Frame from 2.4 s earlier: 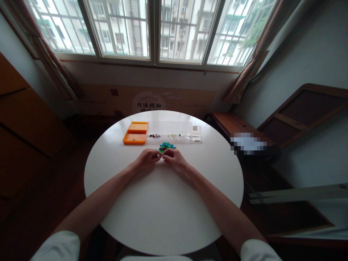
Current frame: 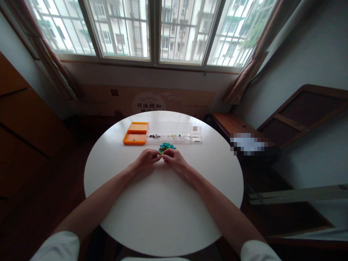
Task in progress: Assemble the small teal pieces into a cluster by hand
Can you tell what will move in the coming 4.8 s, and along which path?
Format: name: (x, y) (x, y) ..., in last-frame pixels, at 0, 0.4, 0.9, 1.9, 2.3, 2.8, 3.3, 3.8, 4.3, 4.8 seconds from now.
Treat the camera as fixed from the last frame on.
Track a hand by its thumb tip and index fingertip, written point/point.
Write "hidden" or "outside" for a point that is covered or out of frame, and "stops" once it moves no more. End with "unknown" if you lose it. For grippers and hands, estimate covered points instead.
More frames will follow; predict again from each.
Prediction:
small pale yellow piece: (162, 154) (163, 154) (162, 154) (174, 136) hidden hidden hidden hidden hidden hidden
right hand: (162, 156)/(163, 156) (162, 156)/(164, 155) (162, 155)/(164, 155) (175, 136)/(175, 135) (176, 150)/(175, 148) (175, 151)/(173, 148) (172, 151)/(171, 145) (174, 150)/(171, 147) (174, 150)/(172, 147) (175, 150)/(173, 149)

